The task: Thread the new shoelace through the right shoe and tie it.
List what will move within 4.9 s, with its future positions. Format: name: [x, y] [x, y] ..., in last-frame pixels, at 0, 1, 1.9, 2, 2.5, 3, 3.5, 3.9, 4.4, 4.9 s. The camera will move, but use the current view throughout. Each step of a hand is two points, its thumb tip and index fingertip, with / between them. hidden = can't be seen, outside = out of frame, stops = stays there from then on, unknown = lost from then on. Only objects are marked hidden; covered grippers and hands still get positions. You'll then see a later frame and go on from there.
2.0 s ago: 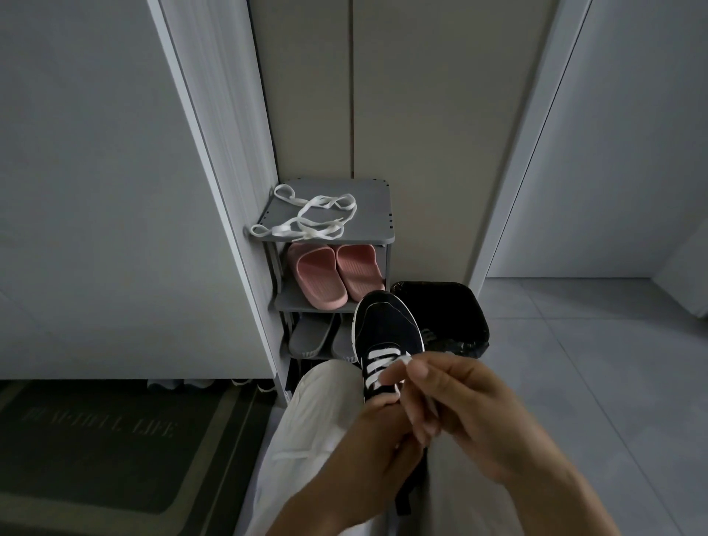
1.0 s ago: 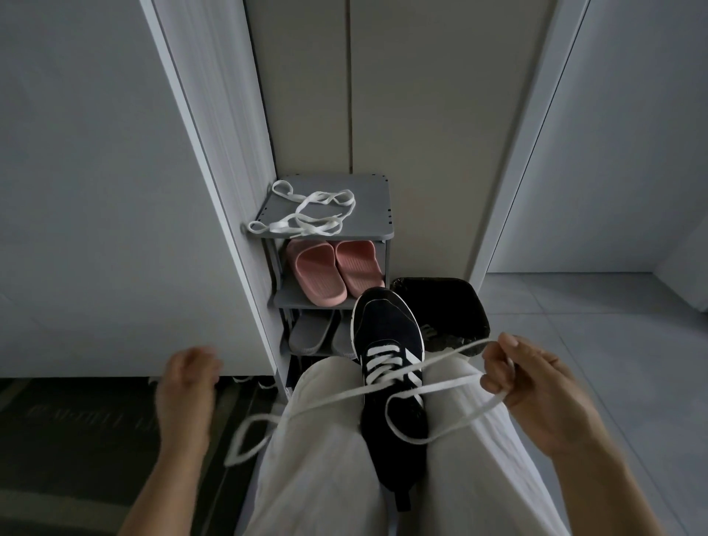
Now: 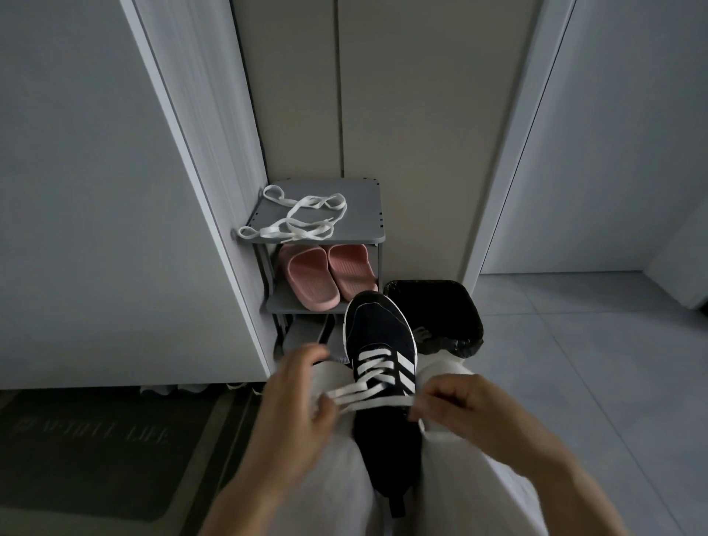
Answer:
white shoelace: [376, 392] [411, 341] [404, 336] [404, 332] [403, 325] [382, 363] stops
left hand: [335, 386]/[335, 346] [405, 337]/[411, 328] [381, 319]/[386, 296] [421, 369]/[426, 360] [431, 403]/[435, 409] [418, 437]/[423, 410] [395, 408]/[395, 377] [405, 414]/[416, 394] [406, 409]/[413, 395] [402, 401]/[403, 391]
right hand: [410, 398]/[410, 421] [413, 338]/[410, 342] [448, 349]/[432, 367] [447, 341]/[430, 355] [488, 330]/[478, 344] [403, 434]/[415, 443] [418, 385]/[420, 393] [411, 388]/[412, 392] [413, 391]/[415, 398] [408, 394]/[413, 401]

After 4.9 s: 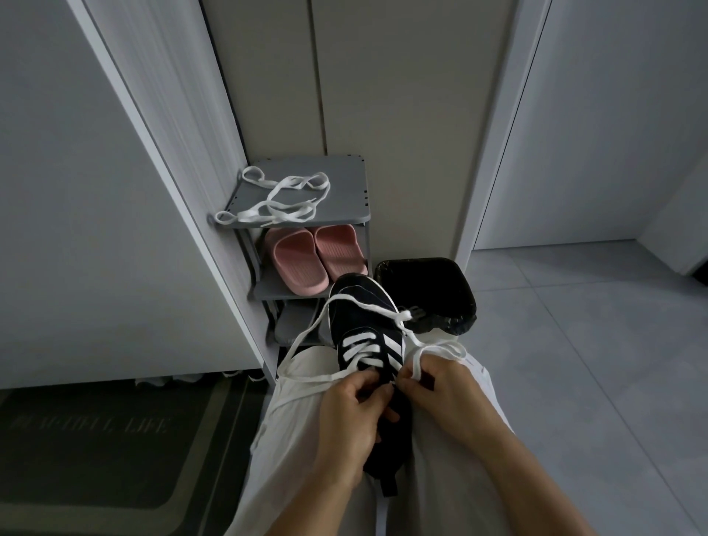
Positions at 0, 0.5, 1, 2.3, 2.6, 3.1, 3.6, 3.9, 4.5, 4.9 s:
white shoelace: [365, 348] [364, 348] [363, 357] [379, 372] [367, 369] [374, 367] [370, 366] [372, 367] [366, 365] [362, 368]
left hand: [391, 384]/[392, 373] [376, 384]/[387, 377] [303, 371]/[310, 378] [355, 372]/[345, 379] [278, 390]/[268, 401] [361, 386]/[358, 393] [310, 389]/[307, 376] [341, 388]/[334, 397] [356, 383]/[350, 376] [339, 382]/[340, 383]
right hand: [397, 376]/[401, 383] [396, 372]/[396, 383] [437, 332]/[424, 333] [481, 334]/[478, 334] [469, 336]/[474, 330] [466, 347]/[461, 337] [423, 366]/[420, 368] [417, 372]/[416, 375] [384, 384]/[388, 376] [391, 377]/[394, 375]

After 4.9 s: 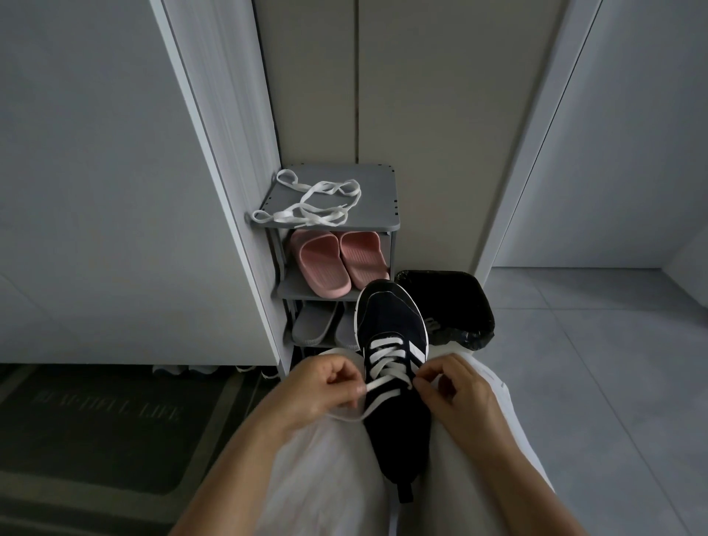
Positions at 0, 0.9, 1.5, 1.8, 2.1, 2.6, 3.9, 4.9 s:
white shoelace: [387, 372] [363, 379] [380, 369] [379, 372] [362, 384] [377, 374] [383, 374] [387, 368]
left hand: [364, 385]/[365, 385] [319, 307]/[322, 297] [351, 364]/[354, 336] [375, 422]/[386, 395] [308, 389]/[308, 388] [362, 396]/[365, 400] [359, 393]/[360, 400] [371, 392]/[377, 394]
right hand: [414, 384]/[418, 383] [347, 411]/[346, 419] [367, 399]/[362, 401] [374, 405]/[366, 404] [394, 399]/[385, 401] [387, 393]/[382, 392] [374, 402]/[370, 392] [382, 395]/[380, 399]

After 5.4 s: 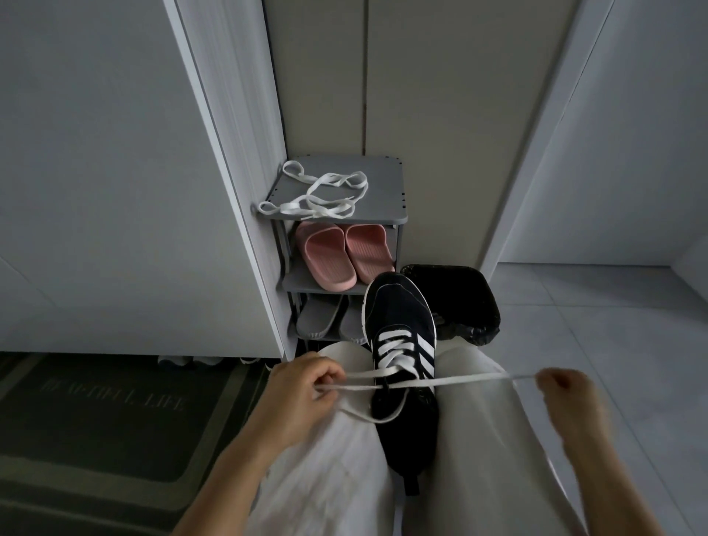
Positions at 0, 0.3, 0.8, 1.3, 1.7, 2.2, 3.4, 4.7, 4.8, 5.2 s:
white shoelace: [393, 378] [389, 375] [392, 377] [401, 377] [403, 379] [403, 381] [418, 351] [400, 361] stops
left hand: [337, 389]/[345, 376] [357, 374]/[352, 350] [366, 400]/[368, 382] [388, 395]/[382, 383] [412, 425]/[397, 411] [335, 397]/[338, 394] [412, 332]/[403, 317] [428, 414]/[440, 428] [414, 416]/[431, 412] [409, 402]/[434, 393]
right hand: [543, 375]/[539, 379] [421, 383]/[423, 385] [437, 380]/[440, 381] [500, 383]/[508, 399] [488, 389]/[495, 387] [502, 380]/[502, 383] [498, 363]/[489, 370] [432, 404]/[449, 423] [436, 390]/[448, 412] [439, 384]/[455, 405]

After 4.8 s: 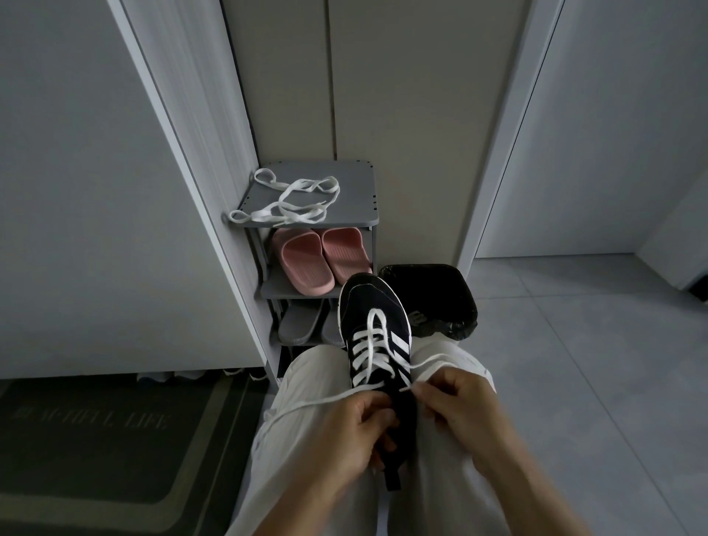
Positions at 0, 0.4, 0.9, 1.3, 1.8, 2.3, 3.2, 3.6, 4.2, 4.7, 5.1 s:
white shoelace: [374, 359] [373, 358] [376, 358] [375, 356] [374, 364] [367, 383] [370, 379] [367, 385] [359, 377] stops
left hand: [391, 412]/[407, 407] [386, 399]/[409, 388] [390, 403]/[409, 392] [394, 395]/[408, 399] [372, 414]/[376, 427] [213, 419]/[219, 419] [328, 412]/[322, 417] [281, 430]/[283, 416] [312, 368]/[313, 374] [312, 359]/[303, 353] [309, 392]/[315, 388]
right hand: [411, 385]/[423, 405] [415, 379]/[430, 398] [410, 374]/[429, 395] [406, 373]/[419, 388] [413, 360]/[422, 384] [433, 371]/[435, 379] [418, 385]/[419, 377] [400, 386]/[394, 376] [327, 418]/[313, 401] [316, 415]/[324, 439] [343, 415]/[339, 411]

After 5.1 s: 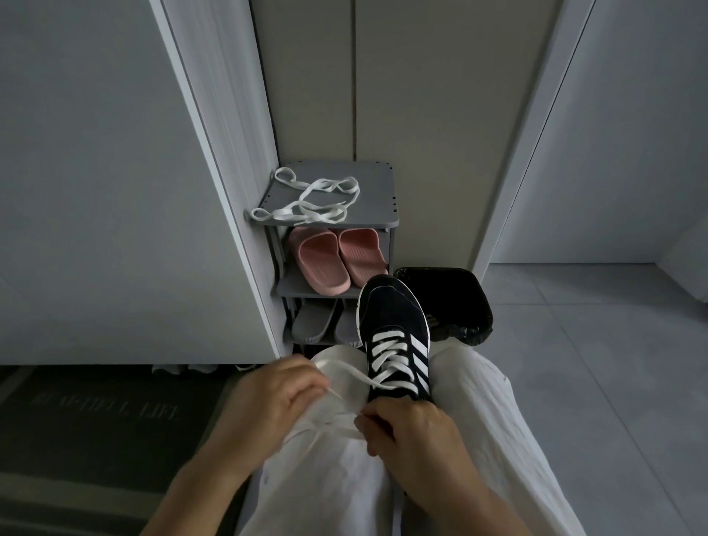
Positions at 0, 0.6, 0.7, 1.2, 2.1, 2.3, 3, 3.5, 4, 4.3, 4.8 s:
white shoelace: [374, 380] [380, 374] [378, 375] [380, 373] [377, 382] [376, 374] [373, 374] [378, 372] [383, 366] [385, 369] [388, 382]
left hand: [329, 391]/[334, 388] [377, 397]/[383, 392] [340, 370]/[344, 369] [348, 389]/[354, 336] [323, 387]/[325, 391] [372, 413]/[378, 375] [364, 411]/[367, 414] [360, 391]/[363, 395] [375, 386]/[378, 395] [380, 385]/[384, 394] [351, 385]/[348, 362]
right hand: [364, 416]/[357, 411] [377, 400]/[376, 404] [381, 402]/[381, 399] [383, 393]/[379, 395] [404, 395]/[398, 395] [384, 394]/[377, 392] [370, 404]/[369, 412] [378, 400]/[374, 409] [392, 396]/[383, 397] [394, 397]/[389, 405] [537, 385]/[543, 375]

